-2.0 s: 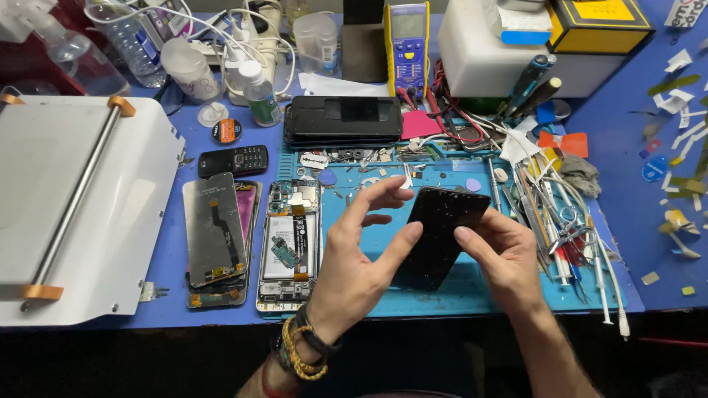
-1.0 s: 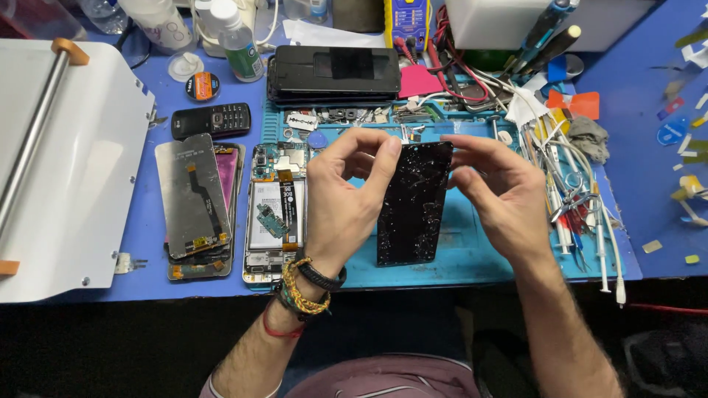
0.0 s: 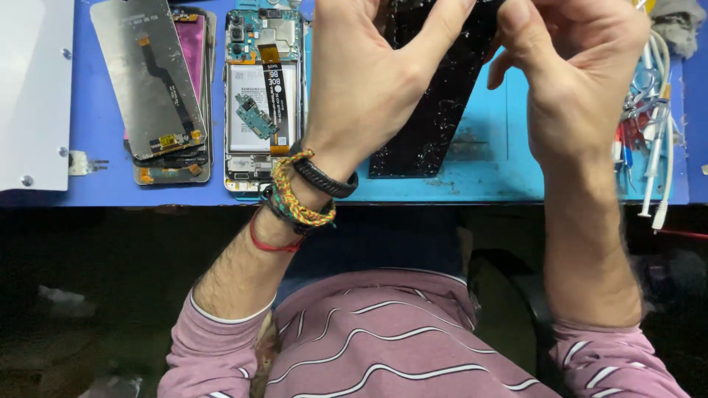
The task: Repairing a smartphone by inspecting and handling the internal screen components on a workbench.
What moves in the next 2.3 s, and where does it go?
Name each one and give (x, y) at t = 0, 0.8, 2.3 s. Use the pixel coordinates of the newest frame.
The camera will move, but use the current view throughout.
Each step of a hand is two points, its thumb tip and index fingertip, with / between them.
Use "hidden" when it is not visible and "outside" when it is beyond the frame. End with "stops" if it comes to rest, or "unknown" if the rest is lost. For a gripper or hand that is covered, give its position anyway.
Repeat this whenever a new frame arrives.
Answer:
cracked black phone screen: (431, 83) (436, 98) (472, 57)
left hand: outside (442, 1)/outside (422, 127)/(425, 64)
right hand: (508, 9)/outside (551, 41)/(512, 21) outside

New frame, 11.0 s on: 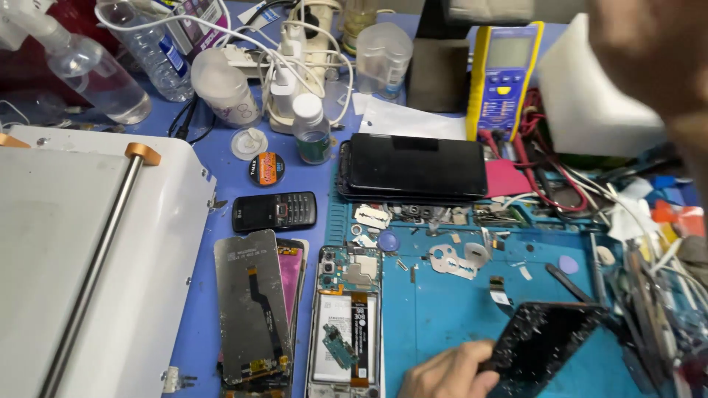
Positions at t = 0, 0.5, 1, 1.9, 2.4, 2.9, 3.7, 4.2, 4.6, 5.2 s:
cracked black phone screen: (539, 354) (528, 343) (517, 367) (527, 340) (527, 333) (531, 341) (529, 341) stops
left hand: (487, 368)/(490, 352) (494, 379)/(502, 351) outside/(495, 370) (484, 386)/(492, 350) (527, 338)/(500, 278) (524, 337)/(516, 298) (522, 340)/(514, 295) (514, 336)/(510, 290) stops

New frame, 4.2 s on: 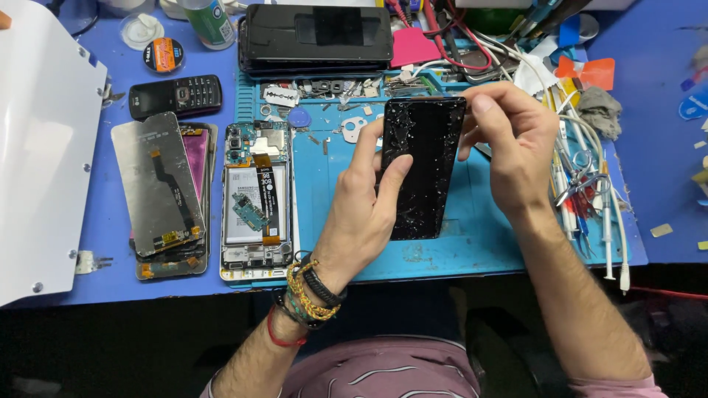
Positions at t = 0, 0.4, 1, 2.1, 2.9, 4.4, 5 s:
left hand: (401, 165)/(397, 122) (402, 166)/(397, 122) (400, 164)/(397, 121) (404, 164)/(397, 112) (472, 99)/(453, 92) (458, 103)/(440, 97) (461, 98)/(441, 100)

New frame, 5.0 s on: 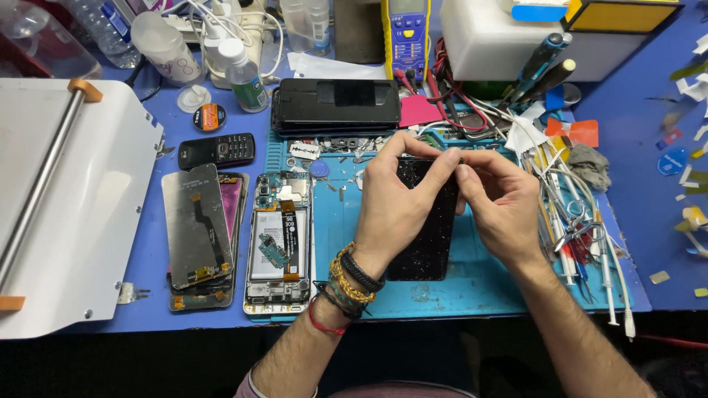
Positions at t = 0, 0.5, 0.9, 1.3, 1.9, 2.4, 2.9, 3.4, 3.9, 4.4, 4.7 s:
left hand: (454, 157)/(439, 158) (454, 164)/(440, 157) (457, 161)/(441, 157) (457, 165)/(442, 159) (452, 161)/(441, 158) (450, 169)/(436, 159) (445, 159)/(436, 160) (446, 171)/(437, 160) (442, 155)/(435, 162) (445, 170)/(436, 156) (441, 164)/(437, 158)
right hand: (459, 166)/(449, 160) (473, 160)/(454, 164) (463, 166)/(452, 161) (464, 169)/(451, 161) (460, 168)/(451, 161) (474, 161)/(453, 158) (454, 166)/(450, 162) (470, 159)/(453, 161) (444, 172)/(445, 162) (465, 156)/(453, 158) (450, 162)/(449, 158)

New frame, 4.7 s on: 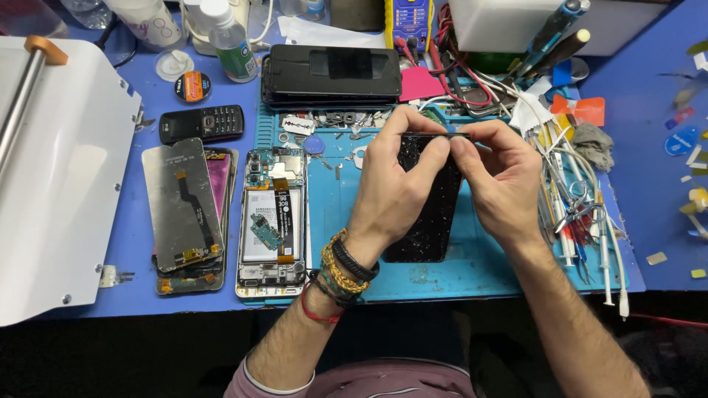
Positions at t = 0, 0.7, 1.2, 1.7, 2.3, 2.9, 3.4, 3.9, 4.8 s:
right hand: (454, 142)/(453, 138) (468, 133)/(457, 141) (453, 146)/(452, 140) (478, 145)/(461, 140) (450, 152)/(450, 142) (476, 137)/(459, 141) (458, 154)/(455, 142) (452, 143)/(453, 147) (472, 141)/(456, 143)

